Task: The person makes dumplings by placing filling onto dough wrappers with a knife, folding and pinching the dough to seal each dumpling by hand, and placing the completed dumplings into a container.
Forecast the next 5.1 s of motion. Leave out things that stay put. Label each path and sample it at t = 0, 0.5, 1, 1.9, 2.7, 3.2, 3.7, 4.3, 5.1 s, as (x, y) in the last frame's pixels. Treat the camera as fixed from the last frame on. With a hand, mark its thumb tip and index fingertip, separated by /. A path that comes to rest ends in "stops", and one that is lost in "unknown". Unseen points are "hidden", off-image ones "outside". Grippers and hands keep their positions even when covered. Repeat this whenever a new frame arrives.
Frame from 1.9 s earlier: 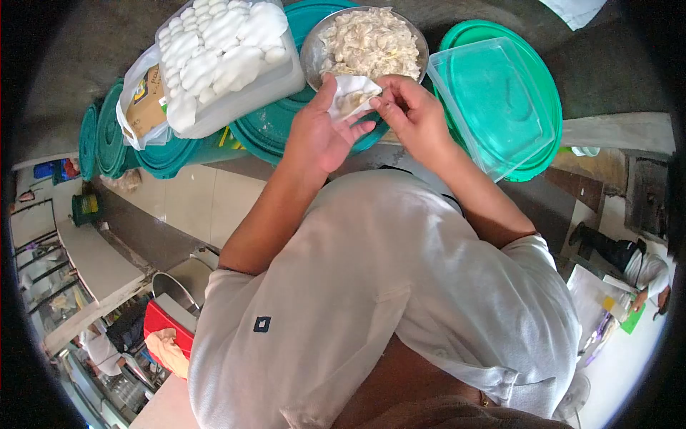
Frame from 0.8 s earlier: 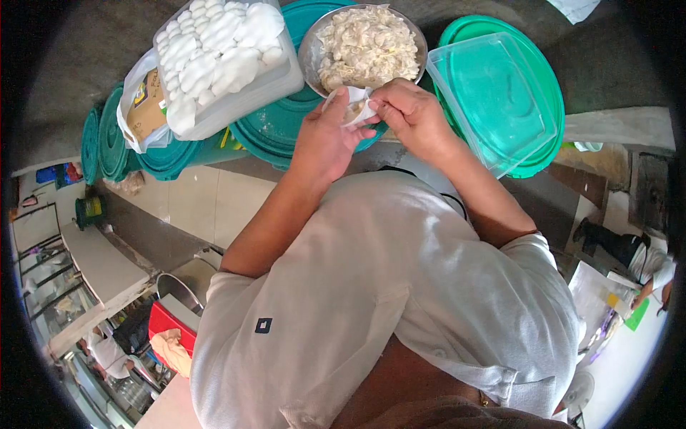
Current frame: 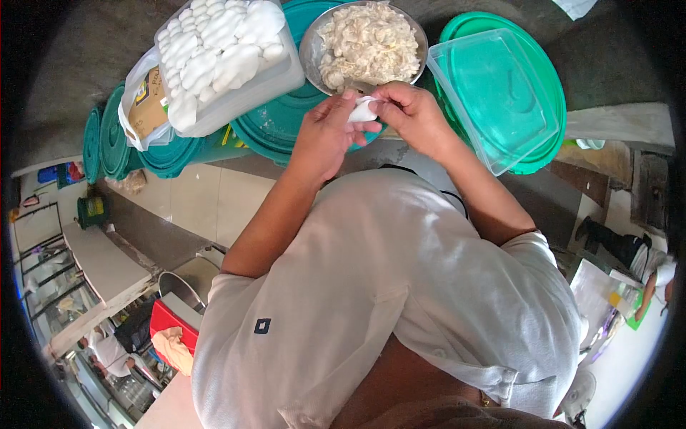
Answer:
white dumpling wrapper with filling: (362, 109) (360, 113) (362, 112) (366, 117) (367, 118) (371, 119) (373, 116) (369, 121) (370, 128)
left hand: (348, 94)/(369, 100) (361, 109)/(366, 105) (360, 108)/(364, 104) (364, 110)/(366, 108) (364, 114)/(369, 112) (365, 115)/(372, 112) (364, 111)/(370, 110) (354, 110)/(371, 114) (356, 114)/(373, 115)
right hand: (373, 109)/(372, 106) (377, 115)/(373, 110) (379, 114)/(376, 110) (380, 116)/(376, 112) (379, 117)/(379, 115) (381, 116)/(380, 109) (384, 112)/(383, 107) (380, 112)/(374, 111) (376, 118)/(374, 120)

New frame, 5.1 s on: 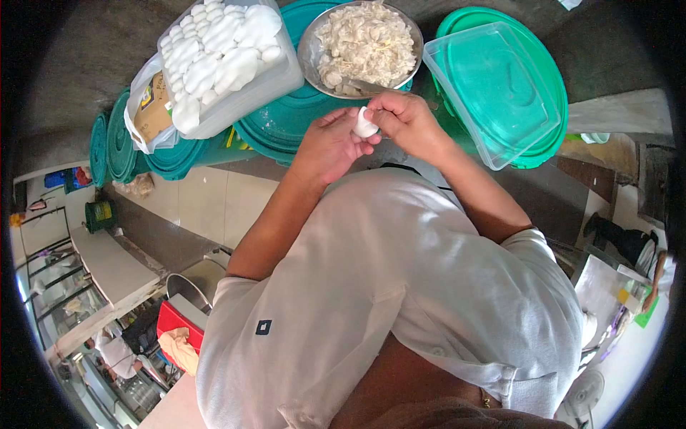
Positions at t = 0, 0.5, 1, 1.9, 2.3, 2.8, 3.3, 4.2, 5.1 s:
white dumpling wrapper with filling: (366, 123) (358, 108) (367, 114) (310, 131) (267, 141) (228, 27) hidden hidden hidden
white dumpling wrapper with filling: (262, 25) (262, 25) (262, 25) (262, 25) (262, 25) (262, 25) (262, 25) (260, 25) (296, 128)
left hand: (351, 110)/(368, 111) (353, 112)/(349, 93) (361, 107)/(372, 104) (282, 124)/(309, 120) (260, 138)/(270, 133) (216, 147)/(225, 145) (199, 172)/(208, 169) (211, 160)/(220, 160) (292, 129)/(302, 127)
right hand: (371, 113)/(369, 115) (373, 103)/(371, 118) (379, 114)/(379, 114) (356, 155)/(369, 154) (276, 156)/(264, 137) (228, 31)/(231, 20) (228, 2)/outside (267, 13)/(277, 8) (400, 104)/(405, 92)

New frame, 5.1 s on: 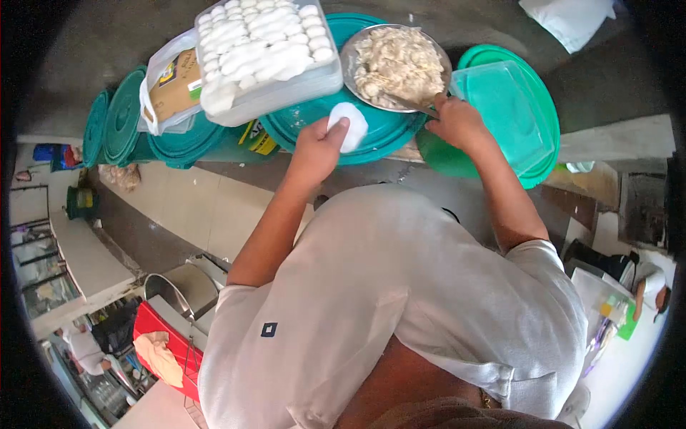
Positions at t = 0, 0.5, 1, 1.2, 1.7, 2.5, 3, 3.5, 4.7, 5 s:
white dumpling wrapper with filling: (347, 125) (348, 114) (354, 114) (357, 110) (367, 113) (363, 113) (362, 106) (356, 104) (387, 117) (389, 116)
metal table knife: (413, 104) (410, 102) (404, 102) (406, 106) (404, 123) (411, 109) (402, 119) (426, 110) (448, 112) (459, 113)
left hand: (345, 125)/(350, 126) (338, 98)/(346, 99) (341, 91)/(342, 89) (343, 85)/(344, 83) (359, 82)/(366, 77) (351, 88)/(359, 85) (346, 82)/(359, 83) (338, 80)/(353, 81) (375, 97)/(389, 99) (405, 125)/(403, 116)
right hand: (434, 120)/(438, 111) (446, 120)/(441, 117) (431, 116)/(424, 107) (434, 120)/(425, 115) (438, 145)/(426, 134) (435, 128)/(429, 120) (439, 142)/(428, 129) (442, 122)/(438, 114) (409, 122)/(406, 121) (409, 125)/(406, 126)

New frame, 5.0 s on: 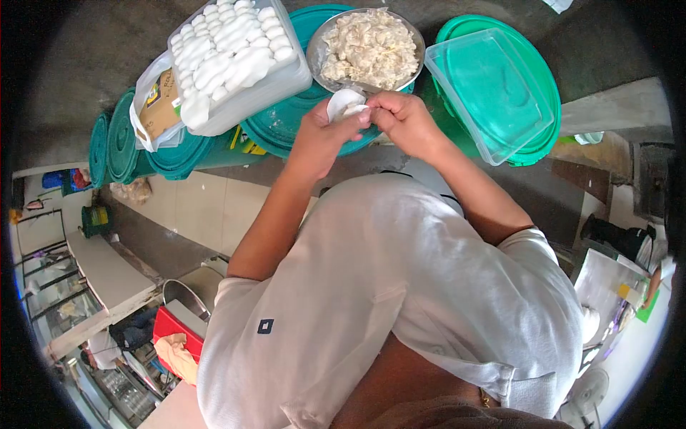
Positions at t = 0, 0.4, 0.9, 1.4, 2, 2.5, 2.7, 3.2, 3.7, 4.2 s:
white dumpling wrapper with filling: (346, 106) (345, 108) (349, 115) (349, 120) (355, 123) stops
left hand: (361, 112)/(361, 103) (352, 109)/(357, 103) (354, 113)/(358, 110) (350, 118)/(354, 113) (354, 119)/(358, 117) (356, 118)/(358, 116) (356, 119)/(358, 117) (354, 117)/(358, 119) (356, 114)/(359, 113) (345, 106)/(361, 110)
right hand: (369, 112)/(368, 112) (366, 115)/(365, 114) (370, 119)/(369, 119) (368, 124)/(366, 117) (367, 126)/(366, 120) (369, 122)/(366, 117) (369, 120)/(366, 117) (368, 118)/(365, 115) (371, 114)/(371, 114) (368, 111)/(363, 112)

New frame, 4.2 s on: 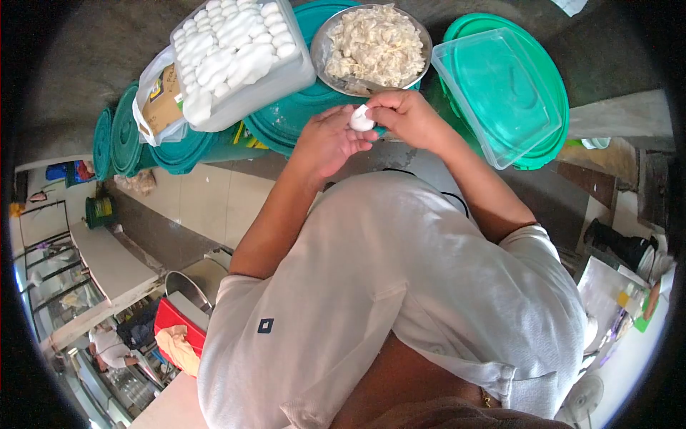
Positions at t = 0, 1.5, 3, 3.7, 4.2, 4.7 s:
white dumpling wrapper with filling: (361, 119) (346, 120) hidden hidden hidden hidden
white dumpling wrapper with filling: (252, 65) (252, 65) (252, 65) (250, 69) (242, 128) (331, 107)
left hand: (348, 106)/(365, 110) (333, 111)/(343, 110) (214, 149)/(225, 145) (226, 149)/(235, 148) (231, 124)/(262, 115) (327, 109)/(323, 99)
right hand: (371, 112)/(366, 112) (355, 112)/(350, 117) (260, 6)/(266, 3) (236, 53)/(238, 49) (259, 144)/(256, 136) (396, 107)/(396, 101)

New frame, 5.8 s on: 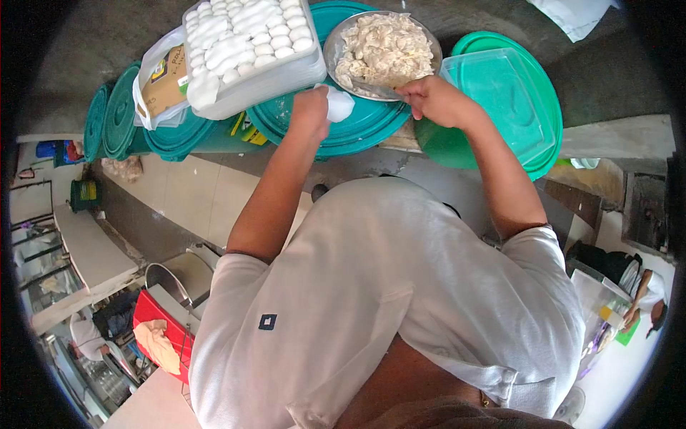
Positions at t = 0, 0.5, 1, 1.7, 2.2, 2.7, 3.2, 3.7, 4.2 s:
white dumpling wrapper with filling: (338, 104) (337, 99) (337, 97) (336, 94) (332, 99) (350, 99) (356, 101) (357, 105) (354, 108)
metal table knife: (384, 88) (378, 107) (378, 104) (376, 110) (397, 94) (384, 85) stops
left hand: (326, 85)/(329, 84) (317, 75)/(329, 73) (317, 74)/(326, 71) (315, 70)/(332, 69) (309, 75)/(328, 76) (324, 73)/(351, 71) (336, 80)/(357, 82) (353, 91)/(366, 92) (362, 107)/(366, 103)
right hand: (409, 102)/(401, 97) (419, 130)/(406, 118) (412, 125)/(401, 116) (415, 134)/(403, 121) (422, 114)/(416, 104) (372, 123)/(376, 102) (380, 113)/(380, 110) (383, 107)/(379, 105) (378, 112)/(375, 111)

